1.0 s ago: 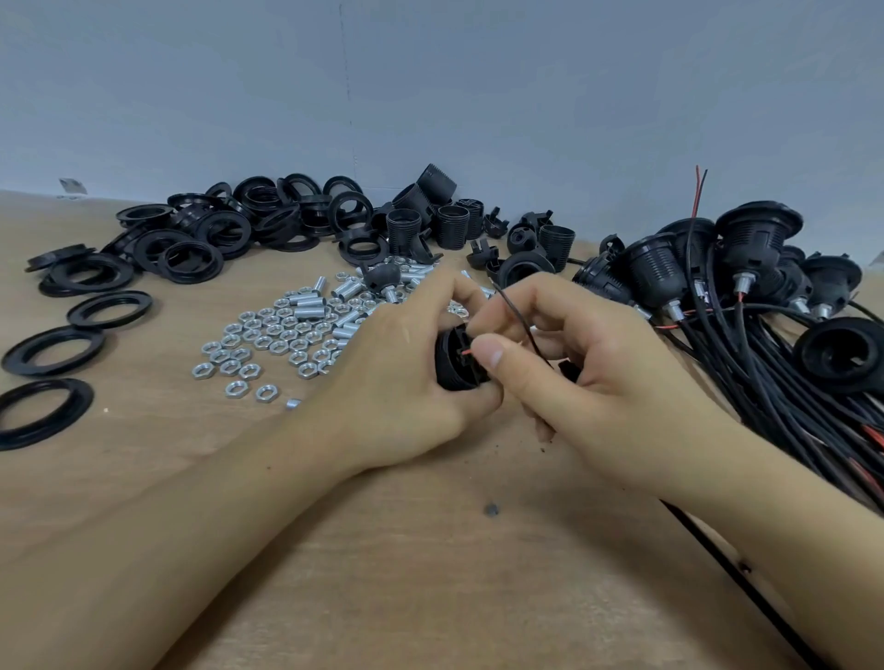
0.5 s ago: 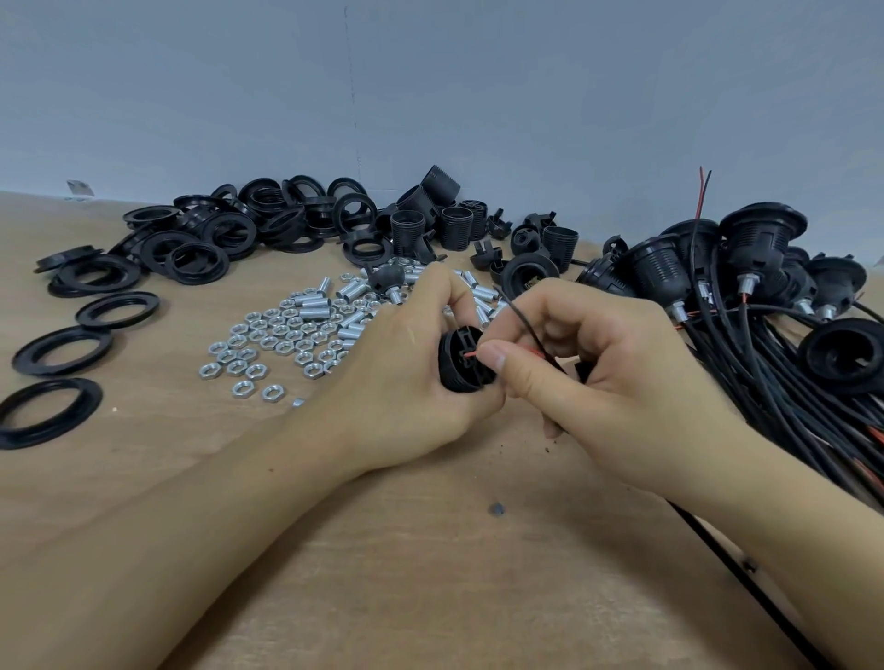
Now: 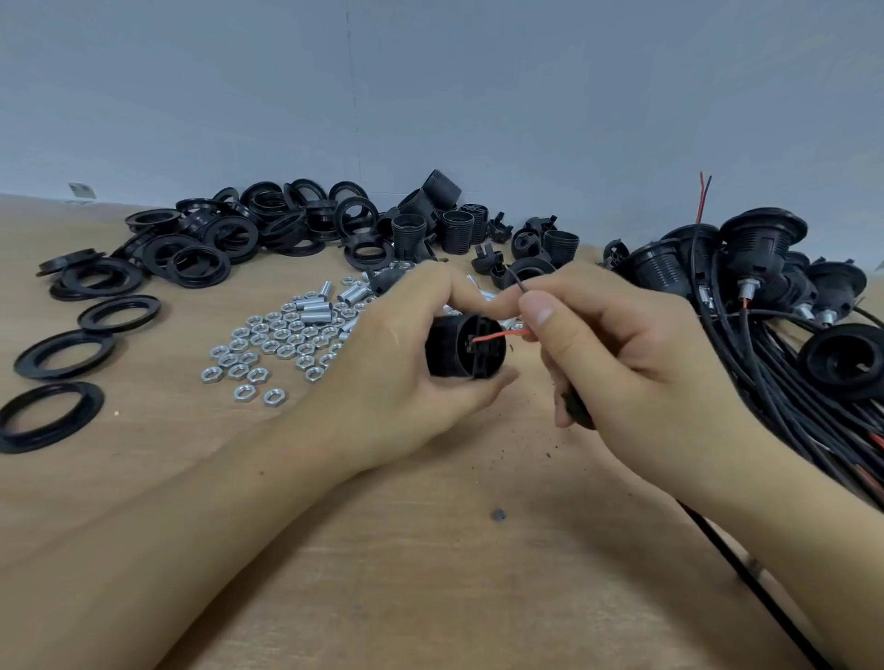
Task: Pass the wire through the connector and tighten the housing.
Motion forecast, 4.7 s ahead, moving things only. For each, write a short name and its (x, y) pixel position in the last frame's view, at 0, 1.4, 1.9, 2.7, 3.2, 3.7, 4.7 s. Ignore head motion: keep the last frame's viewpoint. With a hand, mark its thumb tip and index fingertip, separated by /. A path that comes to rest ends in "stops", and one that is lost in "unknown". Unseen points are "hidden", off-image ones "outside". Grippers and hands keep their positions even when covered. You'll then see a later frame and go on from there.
black plastic lamp socket housing: (464, 347) (464, 348) (472, 361) (483, 351) (478, 341) (478, 350) (482, 360)
black cable with red and black wire ends: (713, 537) (759, 586) (739, 569) (721, 556) (695, 519) (687, 516) (692, 529)
left hand: (516, 368)/(493, 312) (485, 364)/(489, 330) (485, 375)/(494, 341) (473, 367)/(488, 328) (489, 362)/(492, 324) (490, 369)/(498, 329) (476, 375)/(491, 334)
right hand: (532, 302)/(489, 315) (505, 337)/(503, 350) (499, 345)/(501, 361) (498, 338)/(508, 367) (508, 319)/(515, 346) (502, 324)/(505, 352) (494, 332)/(507, 360)

